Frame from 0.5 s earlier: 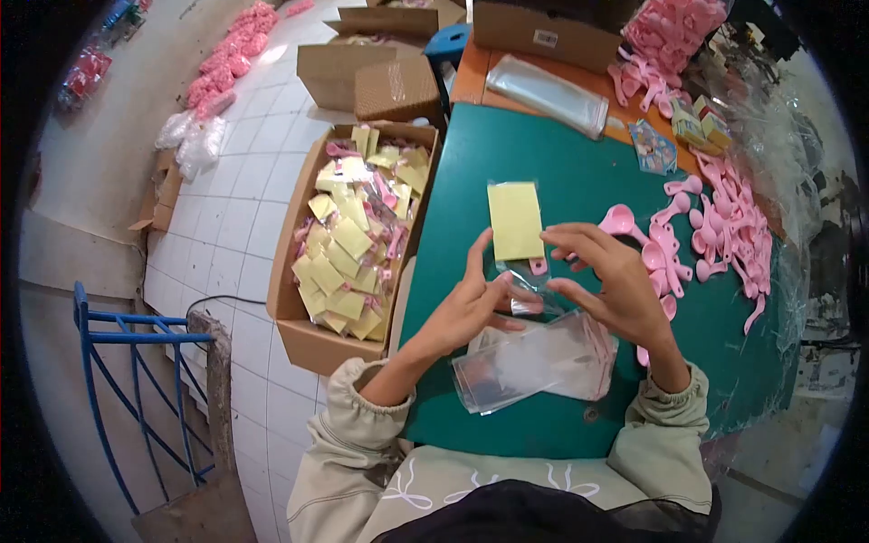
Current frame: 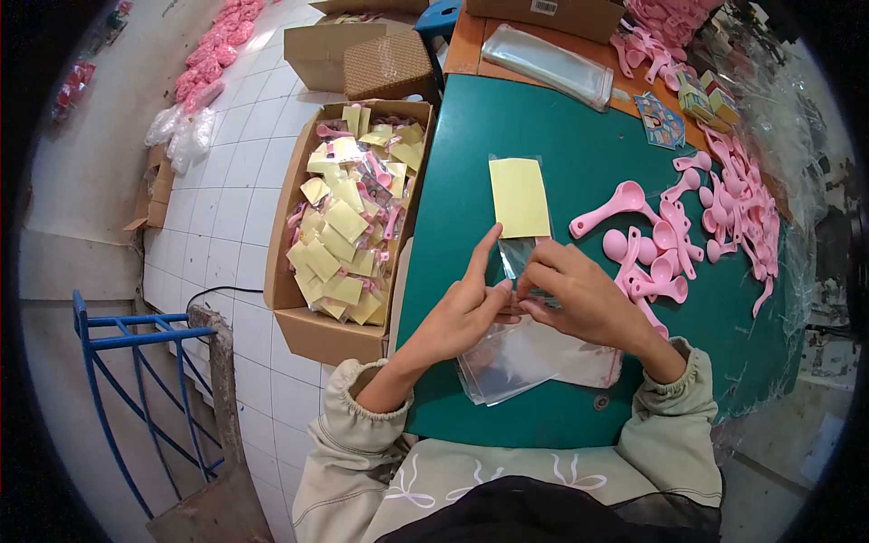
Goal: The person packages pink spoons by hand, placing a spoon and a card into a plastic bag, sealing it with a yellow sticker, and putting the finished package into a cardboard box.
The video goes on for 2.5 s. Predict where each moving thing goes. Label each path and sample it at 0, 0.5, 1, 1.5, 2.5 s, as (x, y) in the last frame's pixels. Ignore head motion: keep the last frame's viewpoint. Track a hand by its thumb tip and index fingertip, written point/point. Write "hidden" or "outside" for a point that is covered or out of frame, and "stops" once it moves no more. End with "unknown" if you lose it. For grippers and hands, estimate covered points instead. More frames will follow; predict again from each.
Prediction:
clear bag with yellow card and pink spoon: (521, 212) (520, 216) (523, 218) (527, 223) (450, 216)
left hand: (504, 283)/(495, 234) (509, 274)/(502, 227) (514, 278)/(531, 270) (516, 282)/(513, 271) (439, 260)/(420, 211)
right hand: (528, 311)/(529, 293) (546, 322)/(551, 306) (641, 257)/(646, 210) (562, 272)/(565, 259) (605, 238)/(593, 214)

